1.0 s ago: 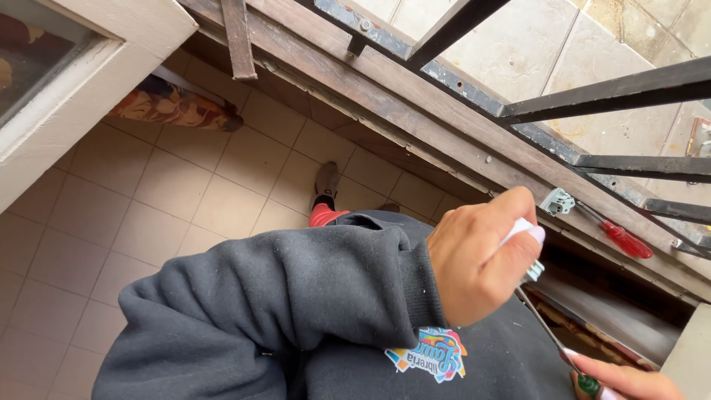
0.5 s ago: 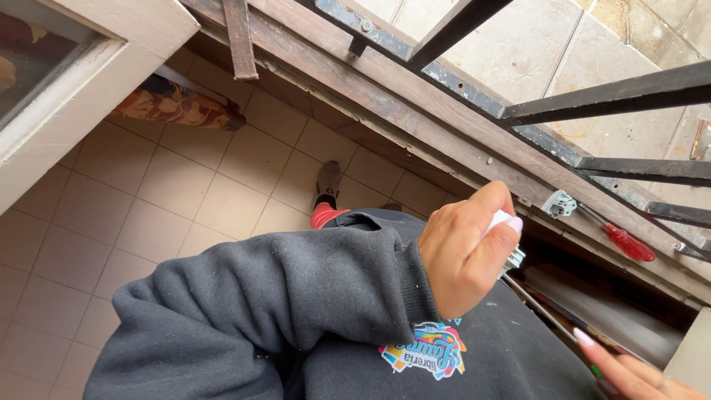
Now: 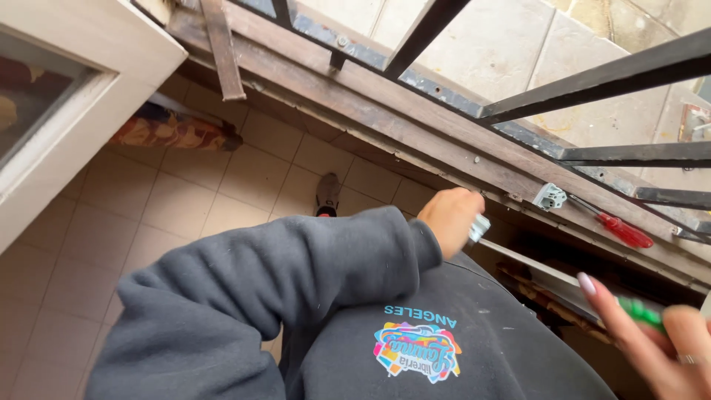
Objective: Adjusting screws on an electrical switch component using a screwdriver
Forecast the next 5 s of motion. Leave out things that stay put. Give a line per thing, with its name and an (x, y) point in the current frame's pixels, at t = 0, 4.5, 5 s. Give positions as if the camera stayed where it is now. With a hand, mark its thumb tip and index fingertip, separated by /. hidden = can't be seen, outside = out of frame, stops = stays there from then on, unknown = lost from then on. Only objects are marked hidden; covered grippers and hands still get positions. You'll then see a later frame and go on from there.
white and gray electrical switch module: (477, 228) (463, 184) (501, 206)
long green-handled screwdriver: (594, 289) hidden (583, 321)
left hand: (475, 203)/(465, 218) (461, 165)/(462, 171) (494, 195)/(497, 180)

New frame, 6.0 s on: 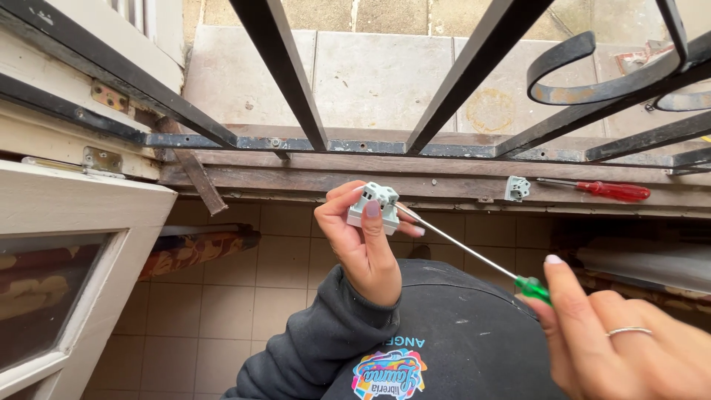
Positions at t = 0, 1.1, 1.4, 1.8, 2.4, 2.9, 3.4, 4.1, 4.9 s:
white and gray electrical switch module: (374, 207) (462, 248) (511, 288) (541, 308) (552, 285) (549, 287) (547, 311) (534, 304) (526, 293)
long green-handled screwdriver: (505, 272) (571, 312) (579, 316) (608, 325) (637, 318) (679, 325) (676, 352) (677, 356) (680, 356)
left hand: (371, 207)/(362, 199) (490, 261)/(486, 236) (525, 290)/(547, 271) (573, 309)/(567, 307) (596, 306)/(580, 291) (578, 301)/(577, 289) (533, 266)/(572, 298) (529, 264)/(554, 293) (520, 246)/(541, 283)
right hand: (532, 302)/(555, 257) (601, 328)/(603, 307) (607, 332)/(594, 316) (637, 335)/(625, 327) (658, 330)/(652, 320) (710, 352)/(691, 329) outside/(697, 340) outside/(705, 338) outside

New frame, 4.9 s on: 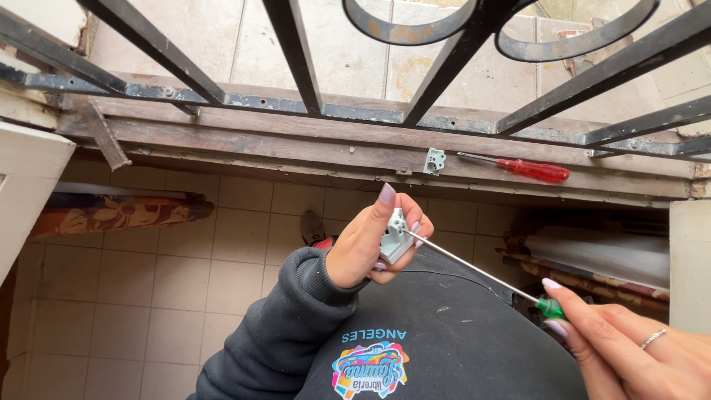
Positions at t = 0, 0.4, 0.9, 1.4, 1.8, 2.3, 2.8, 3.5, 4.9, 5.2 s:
white and gray electrical switch module: (394, 236) (390, 226) (398, 223) (397, 214) (400, 215) (395, 209) (392, 206) (329, 189) (197, 144) (190, 149)
long green-handled screwdriver: (527, 297) (505, 296) (524, 290) (520, 291) (511, 282) (499, 280) (499, 274) (490, 207) (305, 216) (342, 261)
left hand: (389, 187)/(414, 228) (376, 173)/(403, 216) (378, 168)/(412, 215) (377, 157)/(408, 202) (387, 163)/(414, 207) (375, 155)/(410, 203) (371, 152)/(410, 200) (303, 127)/(347, 177) (213, 102)/(210, 140) (209, 112)/(207, 154)
right hand: (572, 310)/(552, 276) (547, 311)/(533, 286) (563, 302)/(549, 272) (556, 307)/(542, 277) (553, 293)/(539, 265) (541, 295)/(529, 263) (534, 294)/(530, 261) (509, 239)/(497, 220) (315, 242)/(321, 209) (362, 283)/(361, 258)

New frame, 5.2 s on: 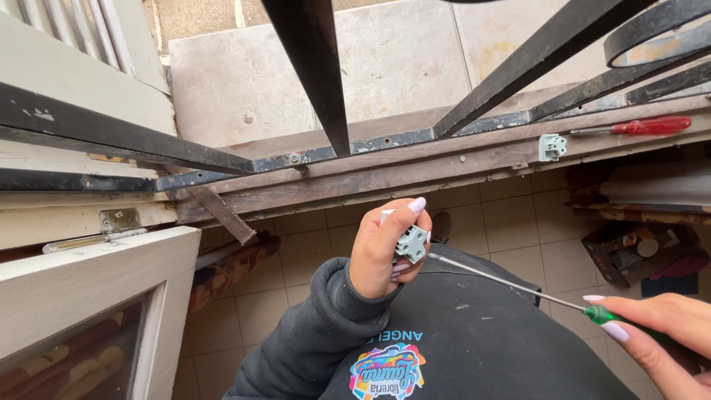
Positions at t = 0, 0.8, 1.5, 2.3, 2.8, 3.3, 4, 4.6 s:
white and gray electrical switch module: (409, 241) (396, 244) (392, 248) (412, 233) (448, 231) (452, 229) (430, 207) (384, 181)
long green-handled screwdriver: (567, 303) (538, 305) (535, 299) (587, 251) (615, 226) (622, 218) (651, 182) (546, 253)
left hand: (419, 203)/(423, 240) (400, 212)/(399, 247) (397, 221)/(387, 250) (410, 193)/(418, 236) (448, 198)/(448, 230) (451, 198)/(452, 224) (427, 195)/(438, 206) (371, 185)/(399, 162)
right hand: (610, 324)/(589, 297) (575, 310)/(601, 370) (579, 316)/(623, 340) unknown

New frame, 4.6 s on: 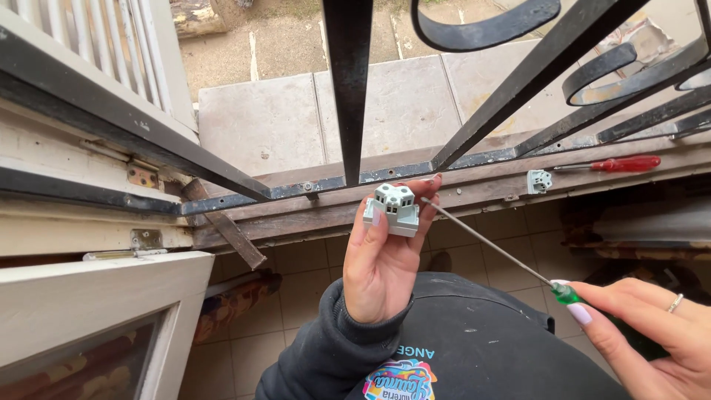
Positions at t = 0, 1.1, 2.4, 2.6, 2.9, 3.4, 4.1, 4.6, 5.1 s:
white and gray electrical switch module: (392, 210) (377, 209) (374, 199) (388, 211) (422, 261) (440, 263) (469, 262) (504, 261) (509, 256)
long green-handled screwdriver: (544, 280) (505, 279) (539, 267) (588, 263) (607, 308) (617, 314) (632, 300) (665, 271) (662, 285)
left hand: (380, 213)/(406, 192) (366, 219)/(386, 193) (366, 203)/(384, 185) (379, 211)/(404, 200) (424, 242)/(442, 260) (444, 244)/(460, 266) (479, 244)/(478, 266) (518, 247)/(501, 266) (519, 239)/(507, 257)
right hand: (573, 307)/(563, 282) (548, 312)/(527, 290) (574, 312)/(576, 260) (645, 312)/(639, 255) (664, 327)/(644, 291) (677, 334)/(652, 301) (683, 312)/(661, 319) (705, 277)/(692, 260) unknown

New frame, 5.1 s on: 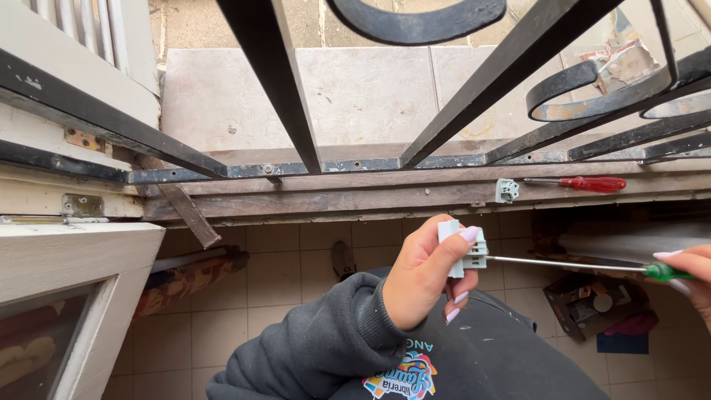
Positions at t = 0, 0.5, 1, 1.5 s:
white and gray electrical switch module: (462, 248) (454, 223) (458, 220) (476, 244)
long green-handled screwdriver: (616, 291) (605, 313) outside (536, 245)
left hand: (473, 232)/(460, 249) (454, 213)/(458, 221) (454, 226)/(463, 210) (493, 263)/(481, 222)

